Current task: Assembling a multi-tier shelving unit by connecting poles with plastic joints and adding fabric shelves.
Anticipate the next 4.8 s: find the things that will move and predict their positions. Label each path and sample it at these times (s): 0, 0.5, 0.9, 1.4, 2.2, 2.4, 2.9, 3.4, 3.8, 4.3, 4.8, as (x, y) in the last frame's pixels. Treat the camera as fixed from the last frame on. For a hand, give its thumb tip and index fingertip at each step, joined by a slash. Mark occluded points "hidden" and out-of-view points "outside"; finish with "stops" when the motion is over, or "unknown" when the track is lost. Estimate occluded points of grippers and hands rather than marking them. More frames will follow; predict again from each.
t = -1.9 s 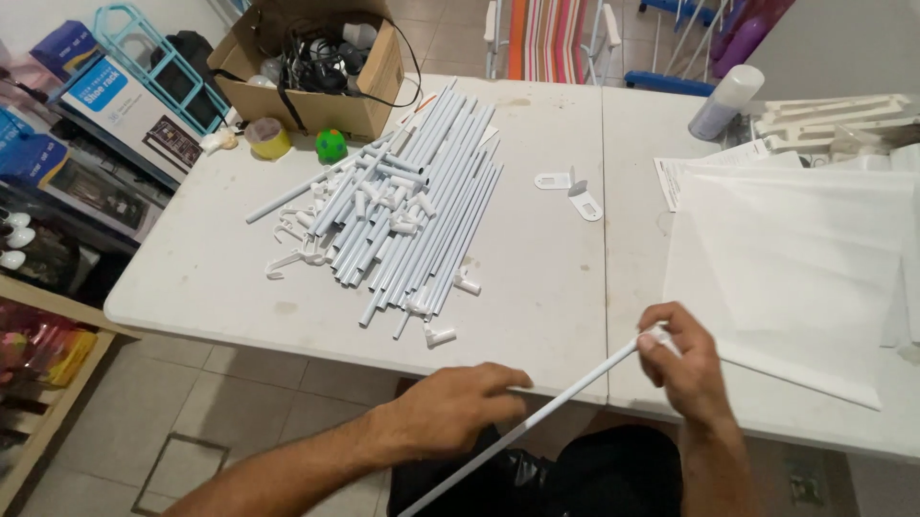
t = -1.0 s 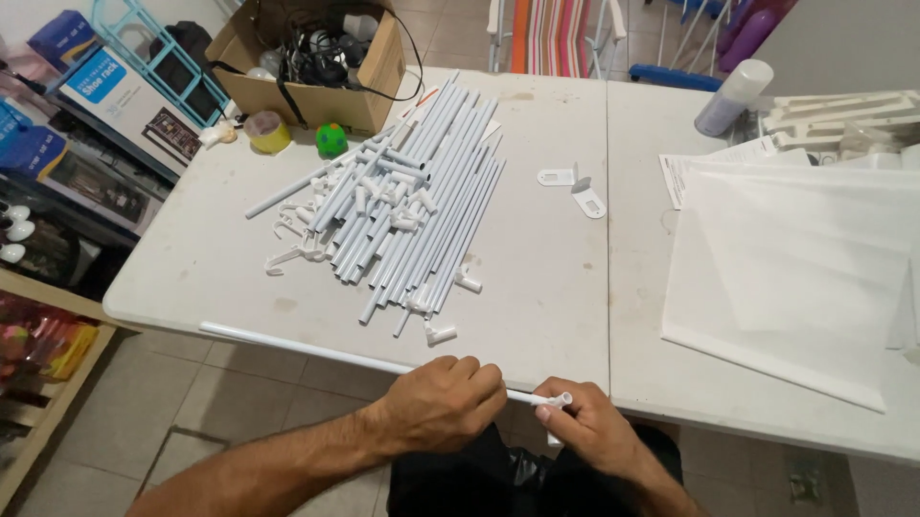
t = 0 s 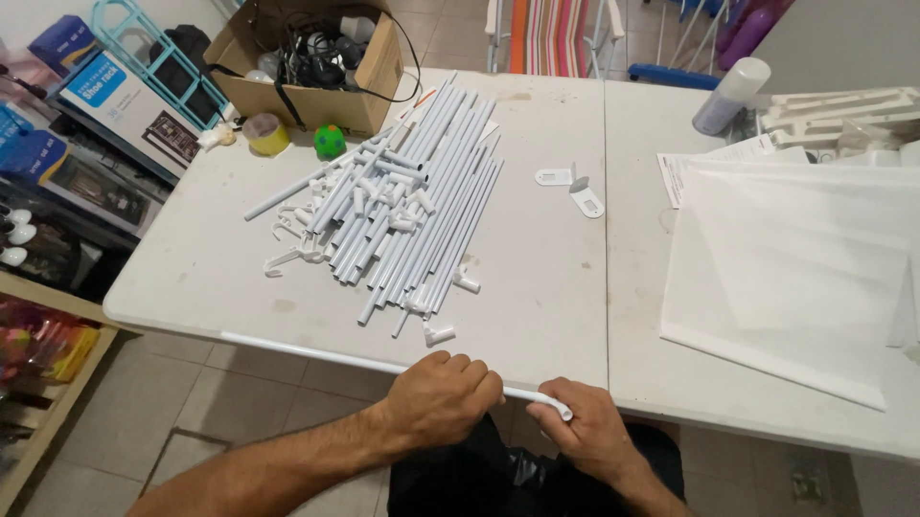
long white pole: (385, 366) (393, 358) (399, 374) (395, 373) (349, 370) (375, 377) (404, 340) (413, 308) (431, 254) (512, 197) hidden
white plastic joint: (556, 405) (561, 420) (555, 402) (570, 429) (612, 362) (558, 334) (480, 250) stops
white plastic joint: (438, 335) (438, 335) (438, 335) (438, 335) (438, 335) (438, 335) (451, 319) (448, 253) stops
left hand: (493, 390)/(478, 396) (479, 382)/(480, 384) (489, 393)/(464, 395) (481, 397)/(487, 390) (412, 369)/(409, 346) (431, 373)/(428, 355) (437, 327)/(439, 326) (463, 305)/(464, 285) (481, 302)/(493, 299) (481, 288)/(479, 296) (415, 258)/(414, 234)
right hand: (532, 405)/(540, 409) (535, 394)/(547, 431) (533, 398)/(547, 397) (542, 397)/(563, 442) (581, 362)/(600, 348) (530, 341)/(546, 320) (509, 331)/(523, 297) (520, 319)/(529, 297) (495, 342)/(496, 348) (492, 351)/(495, 340) (495, 344)/(496, 334)

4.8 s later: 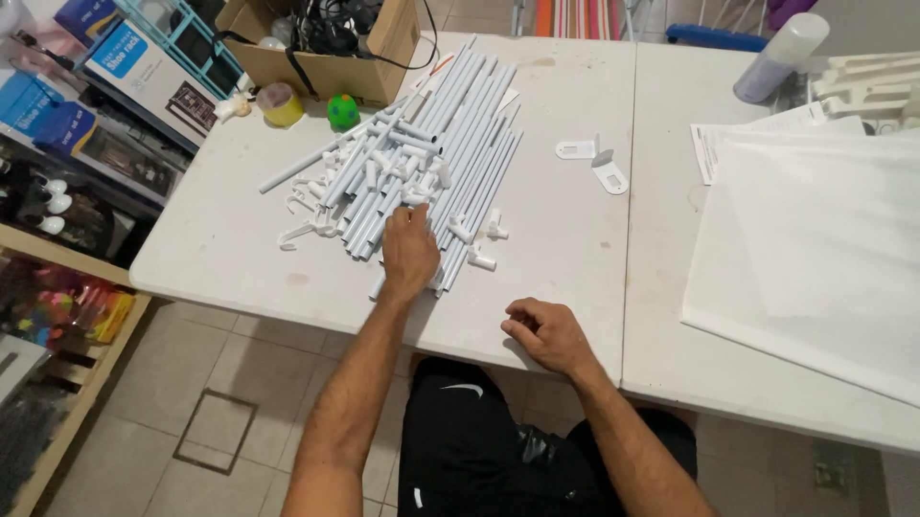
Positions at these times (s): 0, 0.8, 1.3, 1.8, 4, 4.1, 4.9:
white fabric shelf sheet: (812, 261) (812, 261) (812, 261) (812, 261) outside outside (644, 351)
white fabric shelf sheet: hidden hidden hidden hidden (805, 306) (793, 312) (843, 269)
left hand: (427, 235)/(426, 210) (524, 297)/(528, 297) (524, 298)/(530, 295) (522, 301)/(526, 304) (647, 348)/(648, 344) (646, 352)/(643, 348) (654, 375)/(639, 307)
right hand: (506, 326)/(508, 315) (516, 305)/(524, 302) (523, 299)/(532, 296) (558, 312)/(565, 316) outside unknown

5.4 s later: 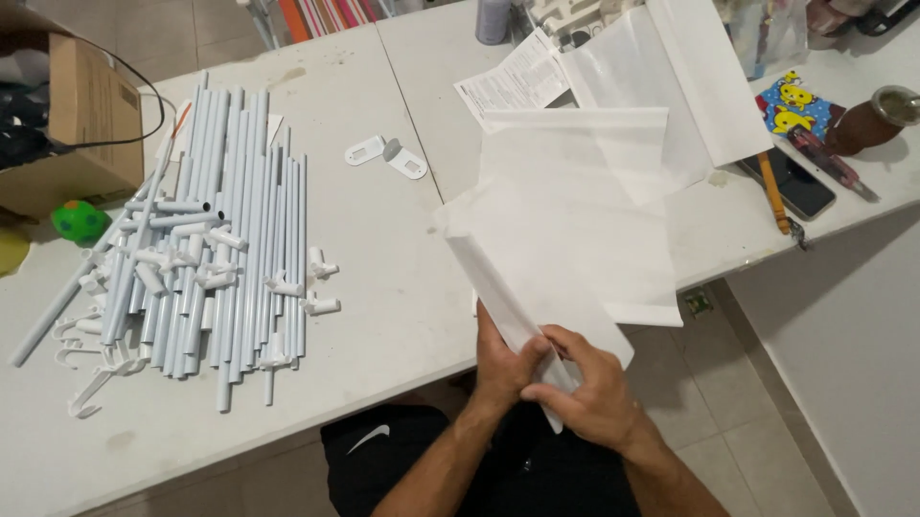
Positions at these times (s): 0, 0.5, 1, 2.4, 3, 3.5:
white fabric shelf sheet: (535, 287) (586, 254) (580, 228) hidden (537, 139) hidden
white fabric shelf sheet: (664, 89) (664, 89) (664, 89) (562, 240) (585, 289) (554, 201)
left hand: (541, 338)/(506, 285) (466, 253)/(449, 223) (555, 335)/(564, 345) (522, 310)/(458, 263) (530, 342)/(524, 339) (548, 317)/(547, 298)
right hand: (526, 393)/(548, 327) (702, 229)/(714, 210) (604, 112)/(598, 107) (685, 204)/(698, 171) (658, 200)/(647, 180) (567, 155)/(564, 113)

